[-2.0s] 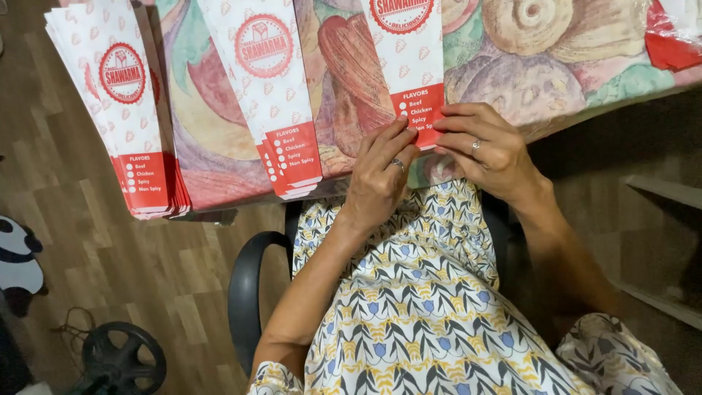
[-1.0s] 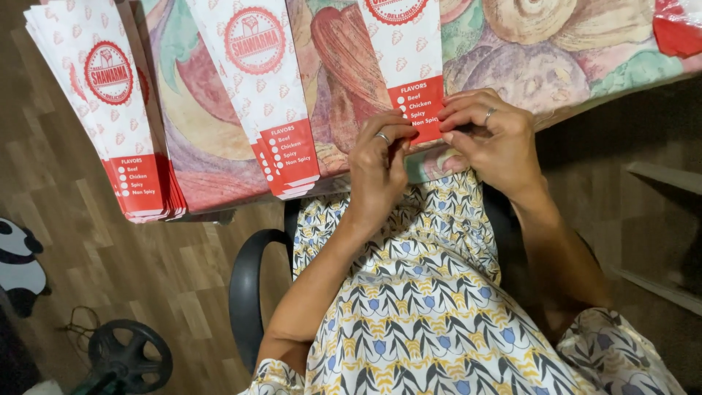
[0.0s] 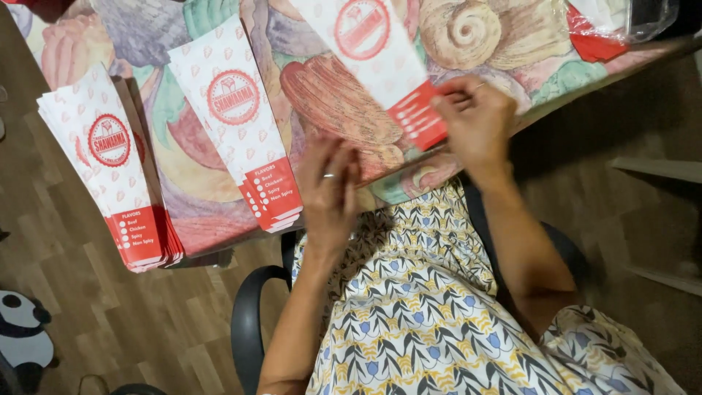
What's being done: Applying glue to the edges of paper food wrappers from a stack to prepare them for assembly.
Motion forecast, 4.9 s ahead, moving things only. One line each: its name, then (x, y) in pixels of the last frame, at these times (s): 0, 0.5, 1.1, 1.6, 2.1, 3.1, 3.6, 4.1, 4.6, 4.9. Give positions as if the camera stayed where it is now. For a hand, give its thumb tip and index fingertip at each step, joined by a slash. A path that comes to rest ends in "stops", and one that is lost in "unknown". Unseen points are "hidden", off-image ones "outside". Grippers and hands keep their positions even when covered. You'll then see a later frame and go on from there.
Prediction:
red and white shawarma wrapper: (381, 57) (506, 33) (513, 35) (513, 35) (513, 35) (513, 35) (513, 35) (513, 35) (511, 41) (518, 36)
red and white shawarma wrapper: (242, 126) (243, 125) (266, 119) (418, 61) (454, 50) (460, 49) (460, 49) (459, 51) (451, 49) (453, 46)
left hand: (352, 163)/(351, 143) (298, 172)/(245, 162) (287, 168)/(255, 152) (403, 143)/(392, 126) (467, 145)/(459, 126) (480, 131)/(474, 132) (475, 122)/(470, 118) (467, 126)/(468, 110) (475, 131)/(478, 113) (478, 127)/(482, 113)
right hand: (434, 102)/(437, 94) (540, 65)/(549, 57) (435, 110)/(439, 106) (453, 103)/(455, 90) (497, 68)/(507, 64) (495, 120)/(495, 120) (493, 114)/(493, 104) (505, 110)/(496, 109) (536, 85)/(554, 67) (529, 94)/(542, 78)

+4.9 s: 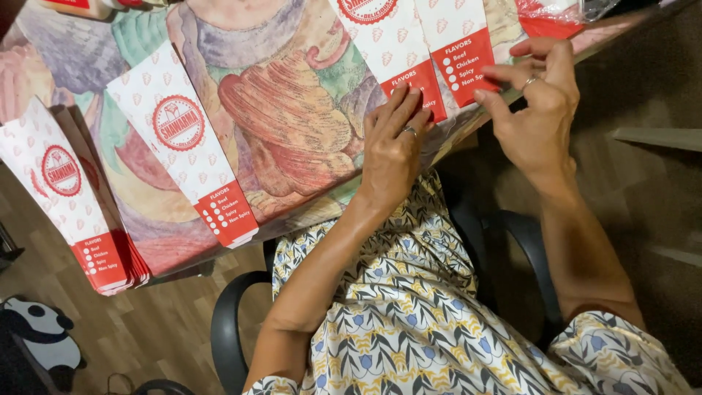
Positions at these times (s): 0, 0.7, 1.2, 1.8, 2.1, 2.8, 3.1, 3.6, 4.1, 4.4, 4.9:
red and white shawarma wrapper: (389, 42) (389, 41) (392, 42) (405, 39) stops
red and white shawarma wrapper: (191, 150) (191, 150) (191, 150) (191, 150) (201, 151) (252, 124) (281, 102) (349, 57) (347, 64) stops
red and white shawarma wrapper: hidden hidden hidden hidden hidden (237, 135) (267, 114) (279, 92) stops
left hand: (428, 126)/(428, 111) (427, 124)/(427, 108) (431, 117)/(424, 110) (301, 174)/(286, 161) (228, 197)/(174, 197) (248, 170)/(237, 156) (279, 144)/(260, 130) (285, 124)/(251, 109) (384, 149)/(373, 136) (385, 151)/(375, 142) (385, 150)/(379, 149)
right hand: (472, 88)/(481, 71) (446, 106)/(453, 106) (441, 106)/(453, 95) (418, 108)/(420, 108) (344, 145)/(348, 140) (287, 147)/(289, 132) (319, 121)/(317, 112) (374, 76)/(379, 72) (375, 144)/(378, 137) (383, 145)/(382, 139) (388, 141)/(388, 139)

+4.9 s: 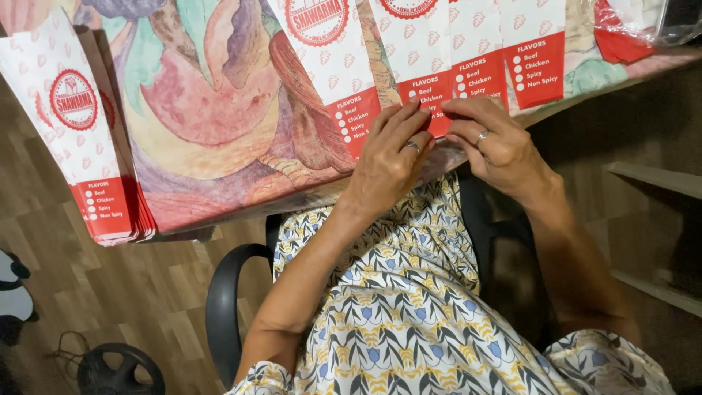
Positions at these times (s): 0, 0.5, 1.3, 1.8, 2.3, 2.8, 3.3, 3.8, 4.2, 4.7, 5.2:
left hand: (436, 138)/(431, 136) (432, 130)/(430, 131) (415, 145)/(433, 114) (444, 127)/(444, 101) (431, 132)/(426, 110) (435, 130)/(422, 101) (400, 127)/(379, 95) (368, 163)/(363, 152) (367, 160)/(361, 154) (364, 161)/(360, 160) (365, 162)/(361, 164)
right hand: (445, 129)/(444, 127) (443, 124)/(447, 123) (489, 105)/(490, 95) (455, 123)/(459, 115) (447, 120)/(454, 116) (441, 121)/(445, 115) (441, 126)/(443, 111) (375, 158)/(373, 146) (372, 157)/(370, 148) (376, 163)/(376, 154) (376, 152)/(379, 154)

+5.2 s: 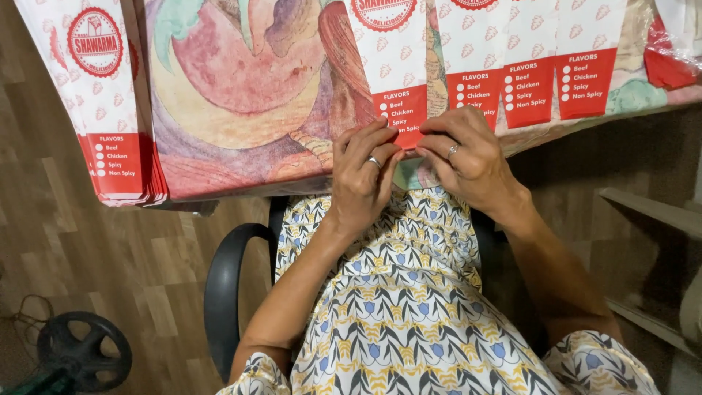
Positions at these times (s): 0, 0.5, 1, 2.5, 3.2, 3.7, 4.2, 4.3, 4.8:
red and white shawarma wrapper: (391, 57) (391, 57) (390, 55) (414, 48) (417, 44) (416, 45) (406, 44) stops
red and white shawarma wrapper: (102, 88) (102, 88) (102, 88) (102, 88) (102, 88) (102, 88) (102, 88) (110, 90) (180, 69)
left hand: (404, 152)/(399, 153) (406, 144)/(401, 143) (390, 148)/(392, 133) (426, 144)/(422, 125) (430, 144)/(435, 125) (432, 144)/(433, 126) (148, 117)/(70, 116) (139, 133)/(104, 124) (189, 133)/(192, 121)
right hand: (418, 143)/(420, 145) (420, 142)/(426, 137) (433, 130)/(434, 118) (444, 114)/(458, 109) (478, 126)/(481, 121) (474, 129)/(477, 124) (451, 121)/(459, 116) (448, 120)/(449, 113) (355, 133)/(357, 122)

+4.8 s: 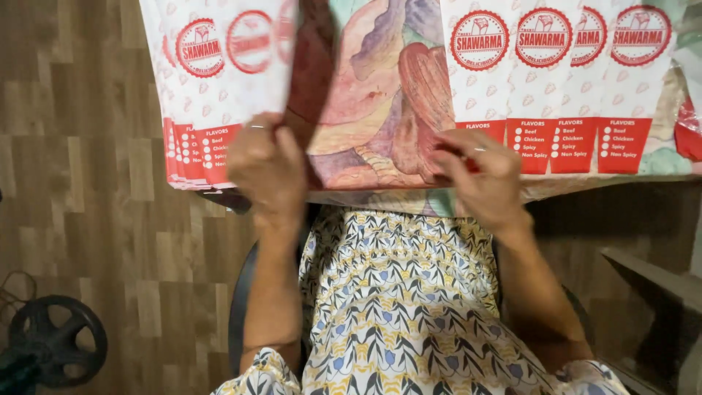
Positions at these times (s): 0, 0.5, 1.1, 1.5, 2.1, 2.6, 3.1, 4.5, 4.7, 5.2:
red and white shawarma wrapper: (280, 75) (435, 87) (449, 88) (453, 86) (455, 88) (460, 91) (452, 93) stops
red and white shawarma wrapper: (248, 81) (310, 95) stops
left hand: (274, 131)/(280, 121) (439, 168)/(422, 136) (442, 171)/(441, 160) (443, 181)/(437, 150) (440, 178)/(437, 154) (445, 173)/(444, 168) (444, 180)/(440, 175) (436, 177)/(433, 165) (441, 175)/(436, 165) (400, 163)/(389, 156)
right hand: (428, 154)/(431, 144) (448, 111)/(452, 104) (479, 88)/(485, 80) (454, 174)/(459, 158) (452, 165)/(451, 162) (469, 168)/(459, 171) (456, 176)/(454, 174) (491, 171)/(494, 164) (488, 169)/(493, 162) (481, 165)/(485, 158)

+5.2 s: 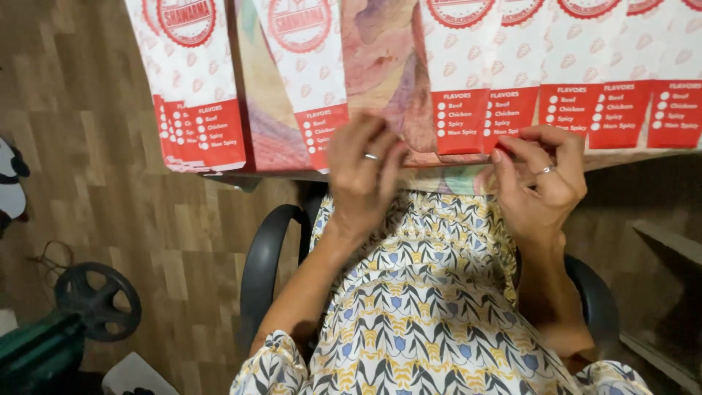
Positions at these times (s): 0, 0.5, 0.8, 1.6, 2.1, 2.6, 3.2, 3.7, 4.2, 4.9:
red and white shawarma wrapper: (309, 66) (311, 63) (364, 48) (409, 58) (409, 61) (408, 62) (409, 63) (407, 64) (402, 55) (402, 55)
left hand: (406, 144)/(393, 136) (336, 119)/(284, 85) (369, 95)/(325, 52) (419, 101)/(380, 59) (413, 159)/(409, 154) (413, 162)/(407, 154) (418, 151)/(407, 148) (402, 152)/(406, 146) (356, 144)/(364, 124) (217, 112)/(217, 117)
right hand: (500, 145)/(505, 137) (472, 130)/(474, 123) (477, 130)/(479, 122) (426, 149)/(429, 146) (423, 154)/(426, 154) (425, 151)/(429, 152) (426, 144)/(431, 144) (432, 147)/(429, 146) (428, 146)/(422, 143) (426, 148)/(421, 148)

